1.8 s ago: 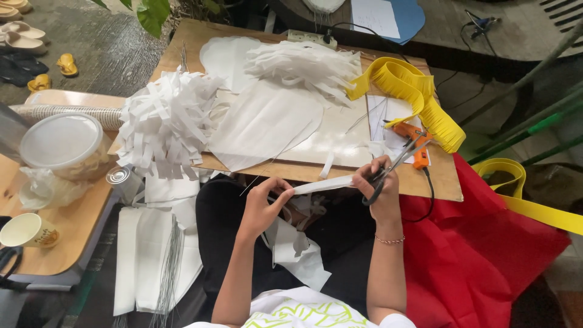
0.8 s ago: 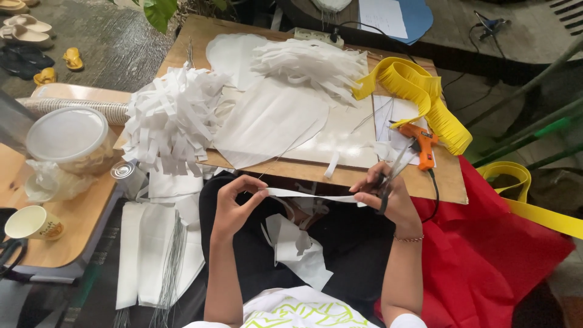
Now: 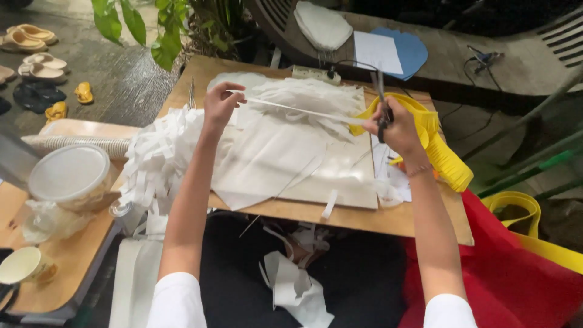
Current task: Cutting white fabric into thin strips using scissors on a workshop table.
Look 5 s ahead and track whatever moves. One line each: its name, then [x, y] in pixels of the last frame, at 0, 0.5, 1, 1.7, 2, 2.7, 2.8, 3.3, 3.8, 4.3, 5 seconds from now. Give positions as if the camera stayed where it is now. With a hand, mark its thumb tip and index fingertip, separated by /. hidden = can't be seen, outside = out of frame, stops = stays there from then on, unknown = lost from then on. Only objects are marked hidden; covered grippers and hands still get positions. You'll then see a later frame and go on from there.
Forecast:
black-handled scissors: [382, 109] [371, 100] [372, 177] [383, 193] [381, 197] [392, 115] [388, 92] [400, 90] [373, 269] [342, 276] [392, 298]
thin white fabric strip: [330, 204] [330, 204] [339, 196] [339, 205] [337, 210] [313, 126] [310, 105] hidden hidden hidden hidden
ragged white fabric piece: [296, 289] [296, 289] [296, 289] [296, 289] [296, 289] [296, 289] [296, 289] [296, 289] [296, 289] [304, 285] [351, 268]
left hand: [243, 96]/[244, 87] [282, 113]/[281, 100] [330, 199]/[327, 194] [326, 205]/[323, 199] [300, 194]/[303, 193] [252, 125]/[255, 127] [252, 100]/[254, 105] [263, 78]/[272, 69] [287, 291]/[289, 286] [303, 252]/[302, 250] [350, 276]/[345, 260]
right hand: [363, 128]/[376, 116] [361, 113]/[372, 100] [348, 195]/[358, 178] [354, 210]/[371, 195] [358, 222]/[367, 205] [370, 130]/[383, 118] [365, 107]/[377, 98] [373, 103]/[386, 91] [363, 287]/[352, 265] [320, 287]/[335, 278] [359, 281]/[380, 283]

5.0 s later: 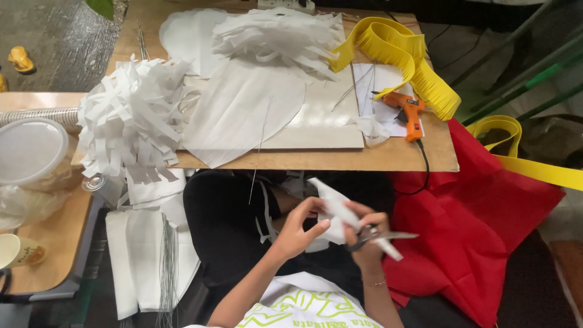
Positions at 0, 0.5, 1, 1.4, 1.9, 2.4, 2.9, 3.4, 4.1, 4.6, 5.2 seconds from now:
black-handled scissors: [375, 236] [383, 216] [393, 201] [386, 203] [444, 186] [428, 163] [294, 73] [263, 64] [268, 55] [284, 42] [286, 52]
ragged white fabric piece: [335, 213] [330, 222] [334, 198] [314, 189] [316, 179] [297, 194] [225, 153] [226, 125] [223, 124] [231, 115] [228, 118]
left hand: [332, 222]/[327, 207] [331, 216]/[334, 221] [320, 181]/[325, 176] [282, 158]/[293, 158] [258, 164]/[269, 166] [246, 205]/[246, 213] [195, 186]/[194, 191] [209, 169]/[198, 175] [213, 162]/[199, 169] stops
right hand: [342, 225]/[363, 224] [349, 220]/[368, 206] [359, 223]/[371, 199] [357, 221]/[369, 201] [402, 180]/[427, 181] [390, 153]/[410, 156] [279, 102]/[287, 81] [265, 86]/[263, 67] [272, 75]/[270, 61] [270, 69]/[280, 55] [279, 73]/[284, 57]

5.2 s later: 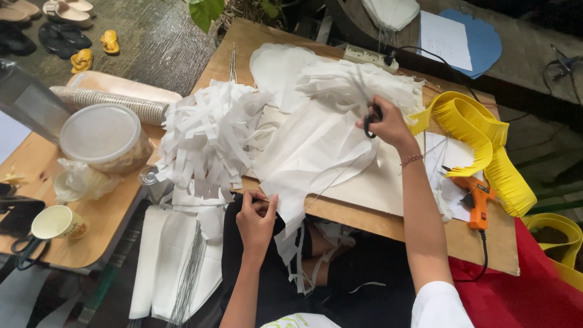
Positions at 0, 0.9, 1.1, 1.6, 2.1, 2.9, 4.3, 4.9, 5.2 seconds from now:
black-handled scissors: [370, 108] [383, 234] [382, 230] [438, 154] [404, 107] [407, 105] [396, 90] [383, 103] [387, 101]
ragged white fabric piece: [310, 164] [322, 279] [326, 283] [333, 213] [320, 168] [323, 158] [330, 150] [324, 152] [325, 151]
left hand: [275, 197]/[264, 201] [336, 259]/[329, 241] [339, 264]/[330, 244] [273, 245]/[272, 239] [260, 200]/[249, 197] [266, 192]/[256, 192] [276, 181]/[257, 189] stops
right hand: [357, 125]/[366, 112] [354, 264]/[371, 234] [349, 256]/[369, 236] [390, 172]/[421, 163] [384, 126]/[401, 112] [380, 120]/[400, 114] [385, 107]/[400, 97] [382, 115]/[387, 104] [382, 115]/[390, 105]

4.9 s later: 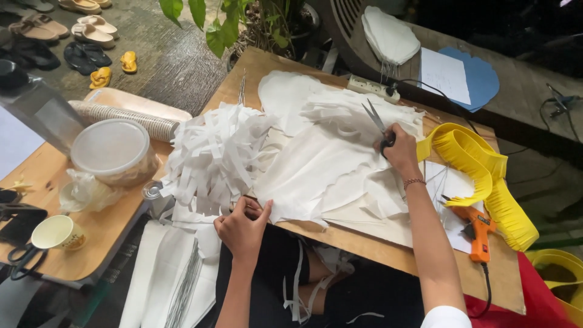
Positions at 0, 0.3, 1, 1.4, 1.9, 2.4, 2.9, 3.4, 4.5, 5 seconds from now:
black-handled scissors: [383, 133] [386, 131] [393, 128] [405, 124] [462, 173] [463, 265] outside [365, 314] [356, 311] [357, 312]
ragged white fabric piece: [323, 177] [324, 177] [328, 173] [330, 179] [342, 237] [358, 276] [351, 271] [357, 280] [352, 284] [353, 287]
left hand: [272, 203]/[254, 213] [273, 202]/[254, 209] [271, 201]/[265, 201] [263, 202]/[258, 204] [239, 241]/[223, 214] [367, 271]/[360, 266] [350, 272]/[351, 253] [354, 290]/[354, 277] [355, 287]/[348, 291] [357, 284]/[350, 289]
right hand: [381, 144]/[386, 134] [381, 144]/[388, 135] [385, 142]/[395, 133] [389, 140]/[401, 132] [411, 187]/[430, 170] [441, 307]/[434, 248] outside outside/[351, 323] outside/[343, 323] outside/[344, 326]

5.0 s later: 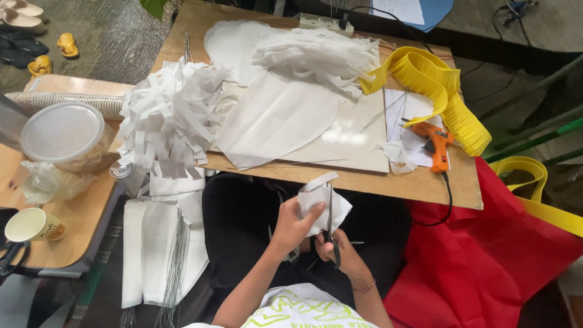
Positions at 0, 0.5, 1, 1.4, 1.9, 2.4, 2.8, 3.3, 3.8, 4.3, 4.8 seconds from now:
black-handled scissors: [331, 230] [330, 231] [330, 228] [329, 229] [330, 228] [336, 247] [331, 209] [377, 74] [354, 75] stops
ragged white fabric piece: [322, 207] [322, 209] [323, 210] [318, 218] [315, 220] [294, 229] [303, 236] [282, 155] [280, 123] stops
left hand: [324, 203]/[321, 210] [327, 206]/[321, 215] [328, 213]/[318, 220] [323, 219]/[323, 215] [315, 225]/[315, 223] [301, 216]/[297, 224] [313, 230]/[298, 239] [242, 200]/[238, 204] [226, 157]/[218, 161] [232, 158]/[217, 153] [233, 157]/[225, 147]
right hand: [327, 245]/[322, 245] [329, 245]/[322, 245] [325, 242]/[322, 246] [332, 244]/[321, 248] [334, 242]/[320, 244] [335, 263]/[318, 251] [309, 219]/[326, 217] [339, 89]/[368, 89] [339, 89]/[353, 82] [337, 84]/[351, 79] [342, 82]/[356, 79]

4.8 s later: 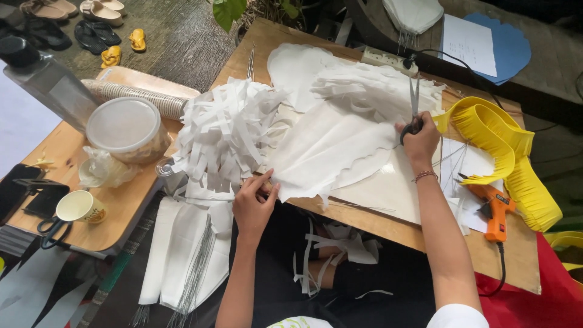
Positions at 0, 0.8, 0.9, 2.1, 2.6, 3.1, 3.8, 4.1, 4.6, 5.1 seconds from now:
black-handled scissors: [414, 117] [416, 116] [416, 116] [408, 109] [409, 111] [414, 113] [416, 111] [417, 112] [409, 112] [384, 119]
ragged white fabric piece: [330, 155] [332, 155] [332, 155] [331, 153] [330, 155] [331, 155] [332, 157] [331, 156] [324, 162] [313, 167]
left hand: [277, 185]/[271, 173] [280, 185]/[271, 172] [280, 185]/[271, 172] [282, 184]/[272, 173] [282, 186]/[272, 172] [282, 187]/[274, 171] [281, 189]/[271, 170] [277, 187]/[269, 173] [263, 190]/[261, 184] [253, 194]/[246, 189]
right hand: [398, 125]/[414, 124] [400, 123]/[415, 123] [400, 123]/[415, 123] [394, 119]/[410, 117] [395, 121]/[411, 117] [398, 118]/[415, 118] [398, 117]/[415, 117] [397, 115]/[415, 118] [389, 118]/[409, 116] [369, 131]/[388, 123]

